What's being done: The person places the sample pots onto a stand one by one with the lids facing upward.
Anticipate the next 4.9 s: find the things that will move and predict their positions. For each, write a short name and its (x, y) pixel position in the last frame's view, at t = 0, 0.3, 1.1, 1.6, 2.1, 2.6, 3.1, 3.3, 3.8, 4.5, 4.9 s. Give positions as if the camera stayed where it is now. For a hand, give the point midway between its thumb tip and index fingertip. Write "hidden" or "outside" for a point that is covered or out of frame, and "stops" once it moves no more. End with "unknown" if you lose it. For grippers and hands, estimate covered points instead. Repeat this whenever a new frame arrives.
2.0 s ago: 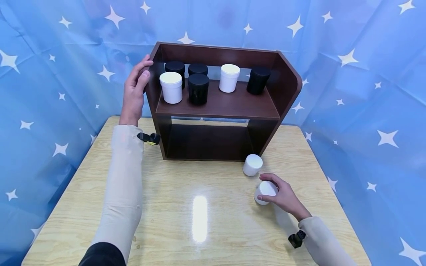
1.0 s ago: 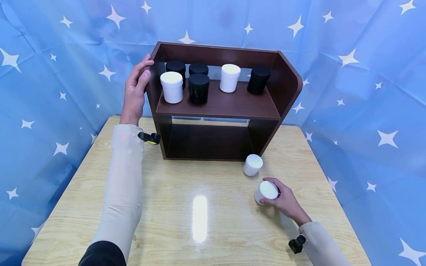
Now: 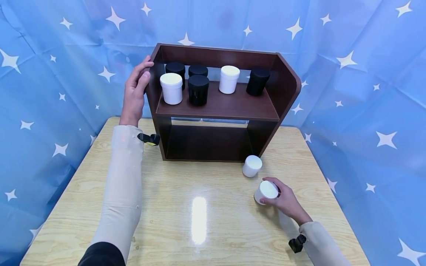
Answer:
white sample pot: (266, 193) (265, 191) (268, 187) (268, 186) (267, 185) (268, 184) (269, 181) (270, 179) (273, 174) (277, 166) (276, 161)
right hand: (267, 190) (265, 188) (268, 184) (267, 184) (267, 183) (267, 182) (268, 179) (269, 177) (272, 172) (276, 164) (275, 158)

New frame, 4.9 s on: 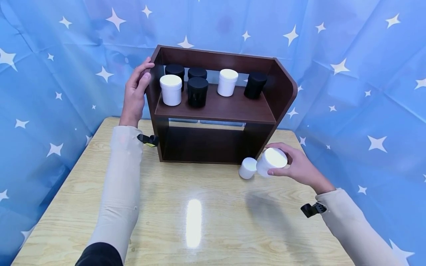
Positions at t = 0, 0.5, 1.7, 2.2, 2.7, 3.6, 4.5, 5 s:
white sample pot: (272, 163) (269, 154) (259, 120) (251, 108) (243, 103) (232, 95) (229, 95) (227, 95)
right hand: (272, 160) (269, 151) (259, 115) (251, 102) (243, 96) (237, 85) unknown

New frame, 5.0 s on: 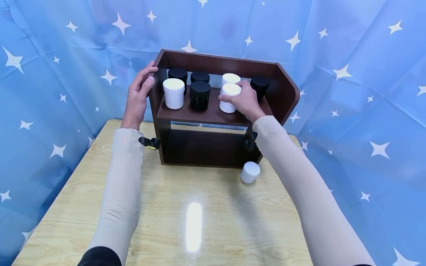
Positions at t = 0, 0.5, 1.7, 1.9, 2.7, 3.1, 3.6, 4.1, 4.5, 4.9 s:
right hand: (235, 90) (238, 92) (262, 124) (260, 136) (254, 158) (255, 162) (253, 167) stops

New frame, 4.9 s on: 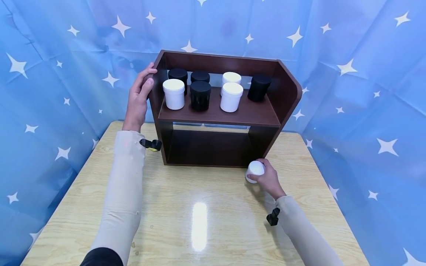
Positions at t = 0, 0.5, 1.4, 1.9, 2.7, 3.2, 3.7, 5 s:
white sample pot: (255, 171) (255, 171) (257, 170) (256, 169) (255, 168) (254, 163) (256, 159) (261, 144)
right hand: (258, 169) (257, 169) (258, 167) (257, 167) (255, 166) (254, 162) (256, 156) (262, 139)

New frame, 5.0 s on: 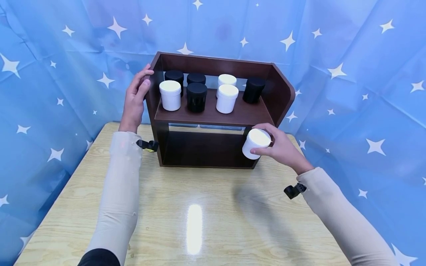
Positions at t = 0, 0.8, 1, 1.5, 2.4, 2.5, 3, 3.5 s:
white sample pot: (256, 144) (261, 121) (261, 117) (259, 108) (256, 106) (256, 105) (256, 103) (255, 101)
right hand: (257, 140) (263, 116) (263, 110) (261, 101) (261, 98) (261, 97) stops

